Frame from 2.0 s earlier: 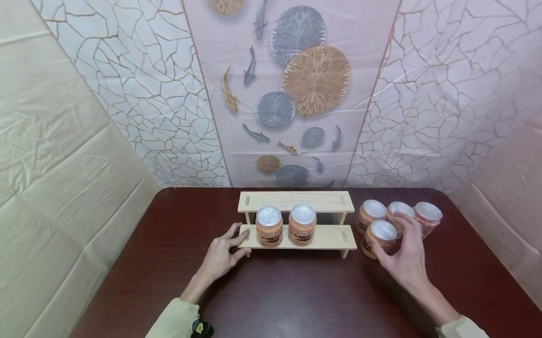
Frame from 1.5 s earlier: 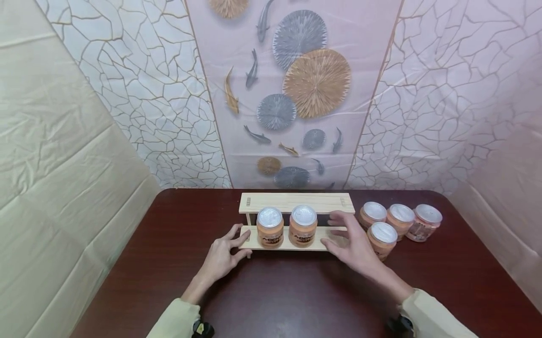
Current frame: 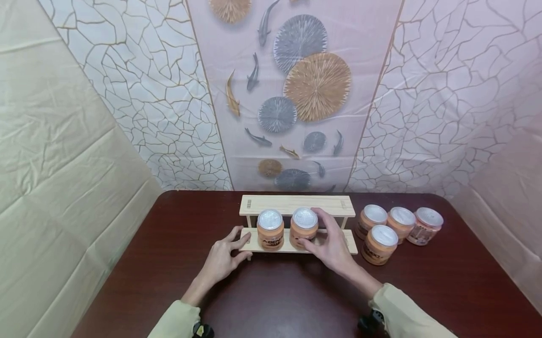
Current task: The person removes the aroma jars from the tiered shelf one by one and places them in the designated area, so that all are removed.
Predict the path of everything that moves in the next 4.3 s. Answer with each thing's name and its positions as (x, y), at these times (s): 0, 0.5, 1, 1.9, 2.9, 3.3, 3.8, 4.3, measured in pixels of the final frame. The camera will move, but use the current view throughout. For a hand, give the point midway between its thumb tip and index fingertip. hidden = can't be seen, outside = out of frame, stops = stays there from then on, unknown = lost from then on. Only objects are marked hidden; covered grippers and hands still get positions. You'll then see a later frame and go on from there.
orange aroma jar with white lid: (304, 228) (313, 225) (333, 218) (374, 214) (418, 217) (422, 222) (422, 228) (420, 230)
right hand: (310, 224) (320, 222) (339, 214) (381, 211) (426, 213) (431, 219) (431, 224) (428, 227)

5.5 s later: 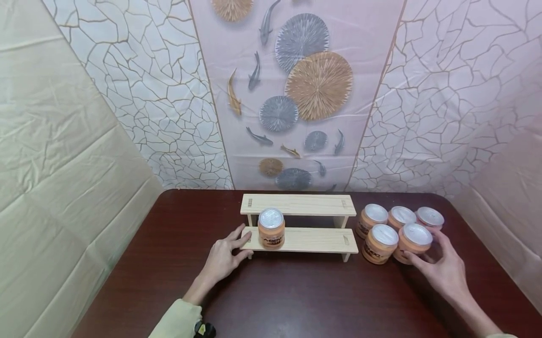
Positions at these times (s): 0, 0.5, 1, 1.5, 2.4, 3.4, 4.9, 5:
orange aroma jar with white lid: (271, 228) (271, 228) (271, 228) (271, 228) (271, 228) (272, 229) (313, 220) (316, 219)
right hand: (420, 239) (418, 243) (417, 244) (391, 223) (284, 225) (277, 225) (319, 215) (323, 214)

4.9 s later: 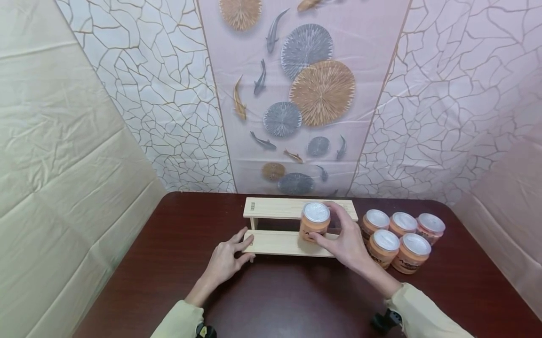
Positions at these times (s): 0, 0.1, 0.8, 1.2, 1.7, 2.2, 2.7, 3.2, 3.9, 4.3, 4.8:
orange aroma jar with white lid: (315, 223) (319, 222) (351, 219) (370, 219) (394, 219) (420, 221) (444, 226) (454, 229) (457, 237) (454, 241) (449, 246)
right hand: (321, 218) (326, 218) (359, 215) (378, 215) (403, 216) (430, 217) (452, 221) (465, 223) (466, 232) (462, 237) (458, 242)

